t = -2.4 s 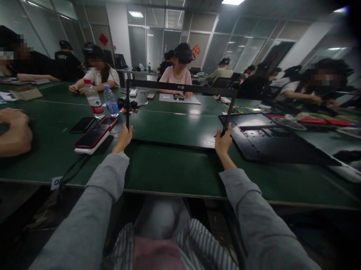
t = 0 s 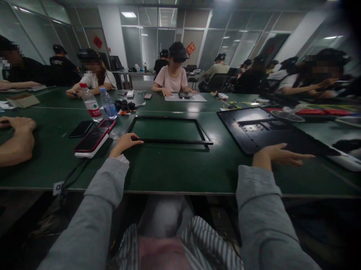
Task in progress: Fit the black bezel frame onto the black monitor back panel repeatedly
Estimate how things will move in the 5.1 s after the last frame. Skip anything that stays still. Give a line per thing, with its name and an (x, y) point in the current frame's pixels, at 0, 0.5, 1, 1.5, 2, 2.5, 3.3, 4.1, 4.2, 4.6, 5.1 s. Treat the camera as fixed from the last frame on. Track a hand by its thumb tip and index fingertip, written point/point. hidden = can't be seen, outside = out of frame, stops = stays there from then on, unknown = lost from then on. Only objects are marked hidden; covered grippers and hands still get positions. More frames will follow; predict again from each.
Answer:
black rectangular bezel frame: (168, 130) (173, 112) (172, 105) (172, 122) (169, 124) (170, 126) (169, 127) stops
black monitor back panel: (266, 131) (230, 130) (198, 128) (170, 127) (170, 127) (170, 127) (170, 128) stops
left hand: (143, 142)/(138, 140) (142, 133)/(136, 133) (140, 131)/(134, 130) (143, 137)/(138, 134) (145, 143)/(140, 141) (140, 135)/(136, 131) (131, 130)/(128, 130) (131, 131)/(128, 132) stops

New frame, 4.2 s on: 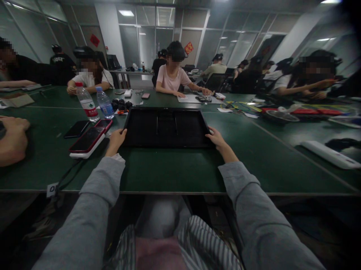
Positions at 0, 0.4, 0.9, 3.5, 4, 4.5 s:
black rectangular bezel frame: (166, 127) (167, 129) (166, 130) (202, 102) (165, 118) (164, 129)
black monitor back panel: (166, 128) (167, 130) (166, 130) (263, 132) stops
left hand: (126, 130)/(125, 132) (127, 132)/(124, 133) (127, 131)/(126, 134) (113, 126)/(119, 131) (123, 129)/(121, 126) (125, 135)/(125, 130)
right hand: (205, 135)/(205, 125) (204, 134)/(205, 126) (204, 132)/(204, 126) (229, 124)/(242, 112) (206, 129)/(211, 123) (203, 136)/(203, 129)

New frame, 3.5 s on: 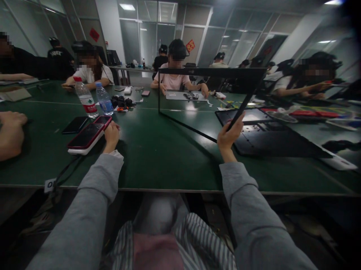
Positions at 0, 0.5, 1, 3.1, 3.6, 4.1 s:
black rectangular bezel frame: (203, 101) (165, 116) (164, 127) (168, 103) (172, 111) (167, 118)
black monitor back panel: (264, 133) (264, 133) (264, 133) hidden (172, 125) (166, 125)
left hand: (112, 122)/(118, 127) (122, 126)/(121, 123) (125, 132)/(124, 127) (138, 127)/(131, 127) (139, 131)/(134, 128) (141, 138)/(136, 135)
right hand: (229, 124)/(242, 112) (206, 129)/(211, 122) (203, 135)/(203, 129) unknown

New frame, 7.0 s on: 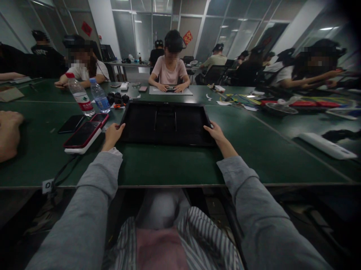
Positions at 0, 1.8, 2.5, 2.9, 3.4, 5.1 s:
black rectangular bezel frame: (165, 123) hidden hidden (163, 107) (162, 124) (163, 125)
black monitor back panel: (165, 124) (263, 125) stops
left hand: (124, 125)/(121, 128) (112, 123)/(118, 130) (121, 119)/(116, 116) (119, 119)/(117, 120) (123, 129)/(122, 128) (139, 136)/(131, 137)

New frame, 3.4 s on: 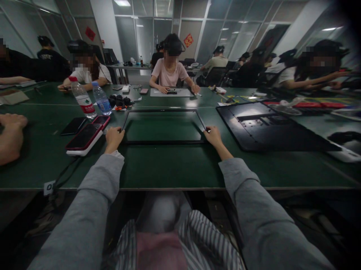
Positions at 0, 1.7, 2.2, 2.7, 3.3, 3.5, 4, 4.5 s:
black rectangular bezel frame: (163, 126) (164, 127) (165, 123) (172, 110) (170, 113) (171, 115) (172, 117) (171, 120)
black monitor back panel: (265, 127) (265, 127) hidden hidden (172, 121) stops
left hand: (124, 131)/(123, 130) (139, 138)/(132, 139) (139, 133)/(134, 135) (139, 129)/(133, 130) (140, 131)/(134, 130) (141, 131)/(136, 130) (143, 132)/(139, 131) (134, 124)/(128, 119)
right hand: (204, 131)/(204, 128) (287, 142)/(314, 143) unknown

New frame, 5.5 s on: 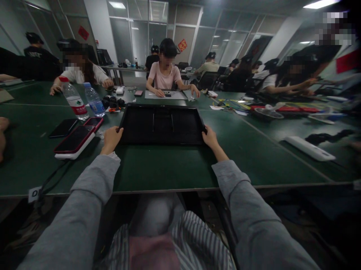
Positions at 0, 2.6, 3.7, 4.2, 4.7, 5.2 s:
black rectangular bezel frame: (162, 124) hidden (157, 126) (156, 131) (158, 130) (158, 124)
black monitor back panel: (162, 125) (247, 128) stops
left hand: (123, 129)/(121, 130) (110, 123)/(108, 123) unknown

